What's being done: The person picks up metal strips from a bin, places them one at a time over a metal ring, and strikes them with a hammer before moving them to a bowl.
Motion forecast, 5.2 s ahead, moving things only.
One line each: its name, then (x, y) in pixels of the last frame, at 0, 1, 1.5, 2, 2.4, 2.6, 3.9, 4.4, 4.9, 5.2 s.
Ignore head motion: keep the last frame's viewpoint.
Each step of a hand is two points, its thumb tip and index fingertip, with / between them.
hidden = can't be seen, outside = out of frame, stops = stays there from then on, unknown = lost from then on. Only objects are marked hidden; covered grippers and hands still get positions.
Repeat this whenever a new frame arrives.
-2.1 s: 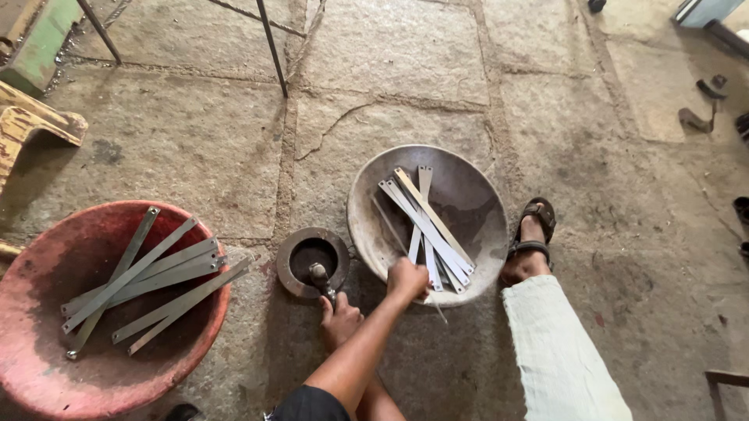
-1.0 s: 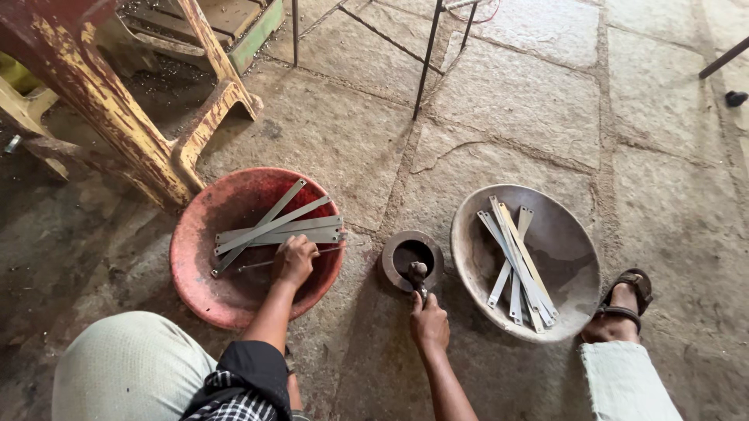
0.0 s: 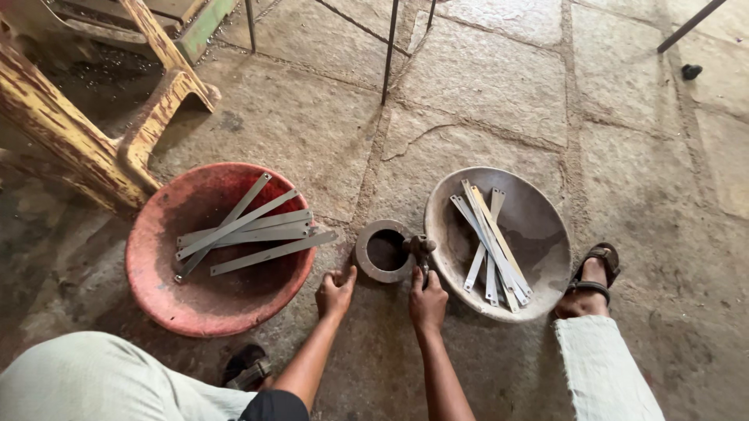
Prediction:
ball-peen hammer: (421, 257) (408, 267) (421, 262) (421, 237) (401, 239) (377, 243) (402, 240) (377, 248) (380, 244) (384, 250)
flat metal strip: (342, 278) (358, 240) (358, 241) (341, 295) (337, 305) (336, 303) (315, 298) stops
left hand: (352, 270)/(341, 278) (374, 238)/(364, 231) (376, 247)/(353, 245) (352, 277)/(349, 288) (350, 284)/(346, 294) (349, 280)/(347, 290) (314, 295)/(312, 292) (316, 289)/(313, 289) (313, 290)/(309, 291) (310, 289)/(308, 292)
right hand: (418, 266)/(419, 274) (388, 281)/(408, 283) (412, 280)/(427, 282) (420, 255)/(423, 249) (397, 255)/(402, 238) (380, 259)/(388, 247) (400, 260)/(406, 247) (376, 263)/(386, 249) (379, 263)/(389, 252) (383, 265)/(393, 257)

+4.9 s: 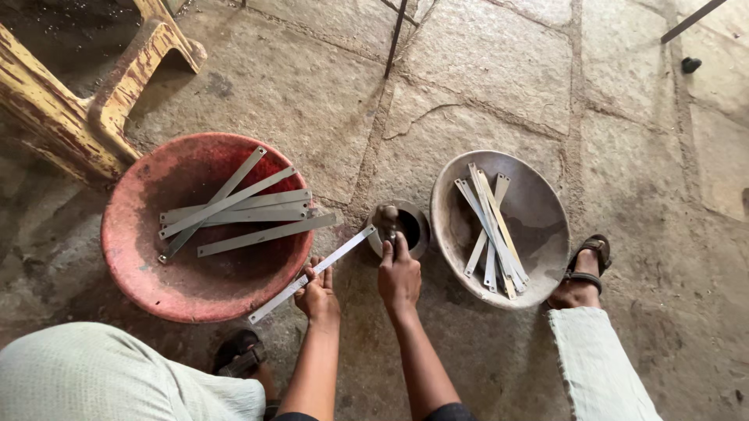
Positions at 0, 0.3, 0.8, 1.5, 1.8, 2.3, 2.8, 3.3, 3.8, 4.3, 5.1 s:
ball-peen hammer: (390, 227) (393, 234) (404, 253) (402, 253) (411, 253) (411, 255) (411, 254) (419, 224) (403, 232) (433, 235) (404, 231)
flat metal strip: (312, 275) (310, 275) (392, 169) (489, 234) stops
flat metal strip: (267, 235) (267, 235) (267, 235) (267, 235) (273, 238) (300, 209) (317, 281) (321, 283) (325, 286) (326, 252) (299, 254)
left hand: (313, 270)/(310, 270) (310, 268)/(309, 271) (408, 176)/(399, 179) (370, 189)/(369, 185) (294, 236)/(281, 224) (304, 205)/(301, 205) (339, 258)/(334, 262) (341, 259)/(337, 264) (344, 265)/(339, 269) (319, 225)/(320, 226) (298, 249)/(288, 251)
right hand: (389, 247)/(397, 235) (392, 250)/(401, 241) (402, 272)/(411, 264) (400, 273)/(411, 266) (408, 271)/(419, 264) (409, 271)/(420, 263) (408, 271)/(418, 264) (410, 247)/(418, 233) (395, 254)/(404, 240) (430, 251)/(433, 245) (403, 249)/(409, 239)

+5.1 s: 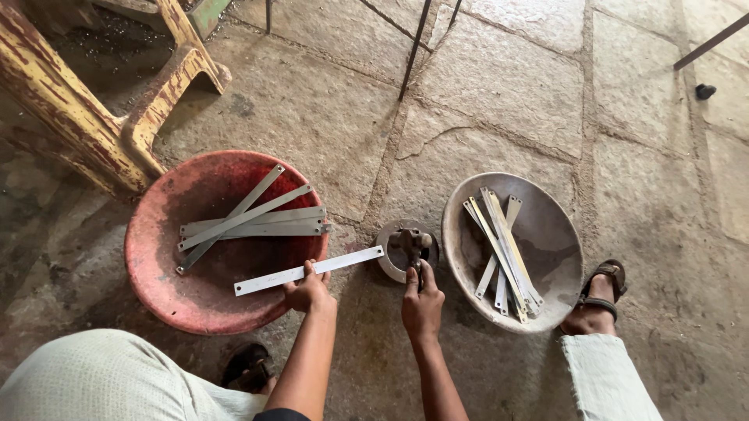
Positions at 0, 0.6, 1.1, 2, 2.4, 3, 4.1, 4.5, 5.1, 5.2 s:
ball-peen hammer: (413, 250) (402, 245) (411, 255) (414, 266) (417, 270) (419, 269) (443, 226) (391, 256) (414, 249) (421, 250)
flat metal strip: (309, 270) (312, 269) (311, 270) (504, 252) stops
flat metal strip: (245, 218) (245, 218) (245, 218) (245, 218) (245, 218) (263, 209) (321, 285) (316, 288) (318, 286) (320, 283)
left hand: (308, 266)/(298, 267) (311, 263)/(303, 266) (311, 261)/(303, 265) (511, 232)/(479, 215) (296, 214)/(297, 207) (285, 201)/(286, 199) (358, 267)/(359, 254) stops
right hand: (412, 268)/(418, 258) (401, 264)/(408, 253) (407, 275)/(413, 268) (412, 295)/(420, 289) (417, 287)/(426, 277) (416, 290)/(422, 303) (431, 250)/(428, 262) (392, 272)/(398, 274) (408, 269)/(410, 278) (411, 272)/(413, 279)

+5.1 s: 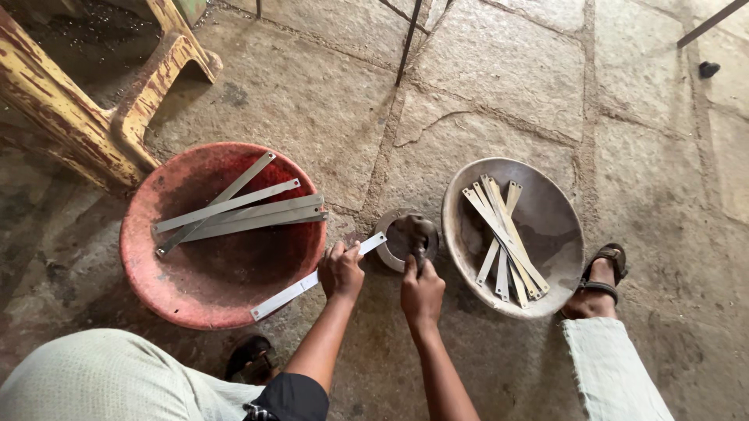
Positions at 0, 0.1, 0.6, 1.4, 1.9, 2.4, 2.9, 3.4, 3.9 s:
ball-peen hammer: (418, 239) (425, 239) (443, 242) (422, 236) (399, 238) (404, 240) (428, 250) (413, 278) (408, 269)
flat metal strip: (321, 276) (322, 274) (334, 259) (311, 246) (309, 248) (308, 248) (308, 243) (465, 230) (513, 239)
left hand: (358, 253)/(359, 244) (359, 254)/(359, 245) (324, 220)/(320, 221) (284, 245)/(276, 245) (283, 244)/(273, 244) (282, 245)/(271, 244) (281, 241)/(269, 237) (433, 208)/(428, 210) (417, 191)/(413, 188)
right hand: (412, 259)/(414, 267) (416, 262)/(417, 268) (437, 261)/(438, 273) (414, 254)/(417, 273) (398, 256)/(402, 266) (395, 264)/(396, 266) (421, 270)/(423, 280) (409, 287)/(414, 292) (406, 290)/(410, 299)

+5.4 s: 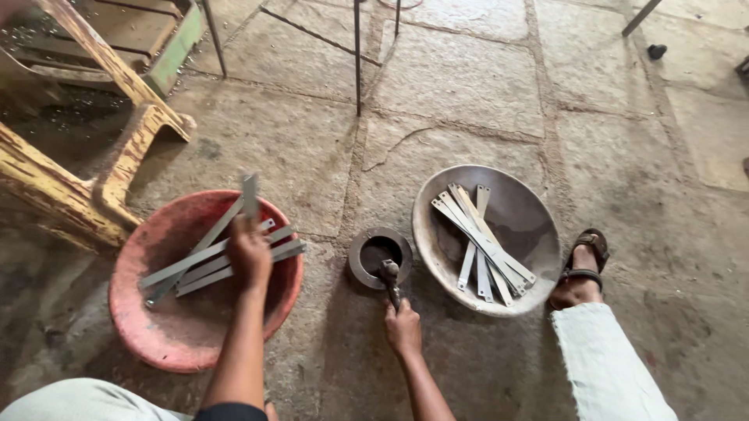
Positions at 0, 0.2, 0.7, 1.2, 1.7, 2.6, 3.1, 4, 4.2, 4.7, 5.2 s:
ball-peen hammer: (391, 281) (393, 283) (396, 280) (396, 280) (395, 279) (372, 266) (414, 254) (372, 262) (371, 256) (390, 280) (387, 273)
red plastic basin: (206, 281) (206, 281) (206, 281) (209, 273) (187, 273) stops
flat metal strip: (249, 222) (333, 274) (299, 290) (305, 318) (316, 311) (313, 317) (300, 279) (295, 293) (294, 293) (287, 289) (447, 230)
left hand: (255, 219)/(257, 224) (345, 256)/(349, 257) (332, 269)/(317, 270) (330, 287)/(323, 294) (335, 284)/(336, 287) (336, 287)/(332, 293) (287, 274)/(290, 271) (283, 291)/(275, 291) (283, 290)/(276, 291) (277, 286)/(268, 287) (425, 226)/(426, 226)
right hand: (391, 302)/(398, 309) (392, 302)/(401, 310) (394, 302)/(402, 307) (394, 302)/(400, 307) (395, 298)/(399, 306) (368, 287)/(377, 293) (411, 275)/(411, 286) (361, 277)/(368, 283) (370, 282)/(375, 287) (386, 301)/(392, 311) (388, 304)/(397, 312)

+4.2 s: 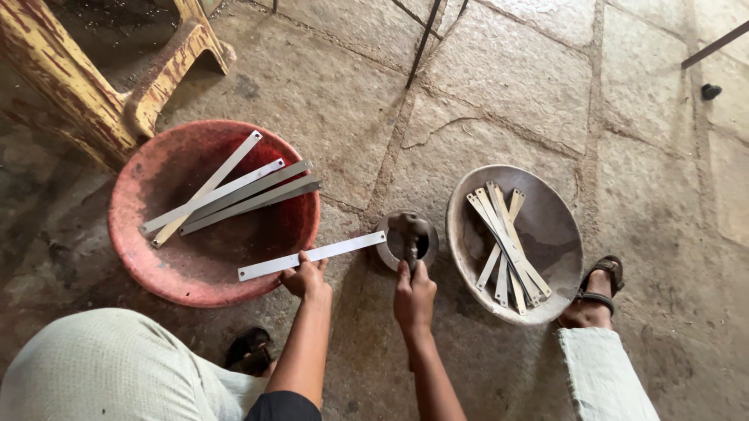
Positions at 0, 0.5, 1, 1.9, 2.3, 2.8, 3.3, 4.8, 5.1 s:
ball-peen hammer: (410, 237) (418, 264) (413, 255) (421, 266) (421, 264) (418, 262) (420, 263) hidden (418, 256)
flat metal strip: (312, 255) (308, 251) (480, 224) (514, 248) stops
flat metal strip: (249, 206) (249, 206) (249, 206) (254, 205) (261, 207) (290, 183) (301, 182) hidden hidden
left hand: (304, 251)/(295, 250) (301, 246)/(290, 245) (463, 216)/(462, 216) (258, 210)/(256, 201) (257, 201)/(251, 201) (279, 169)/(288, 167) (293, 168)/(301, 164) outside (169, 12)/(158, 4)
right hand: (405, 264)/(407, 269) (411, 284)/(413, 294) (410, 287)/(415, 295) (417, 287)/(424, 296) stops

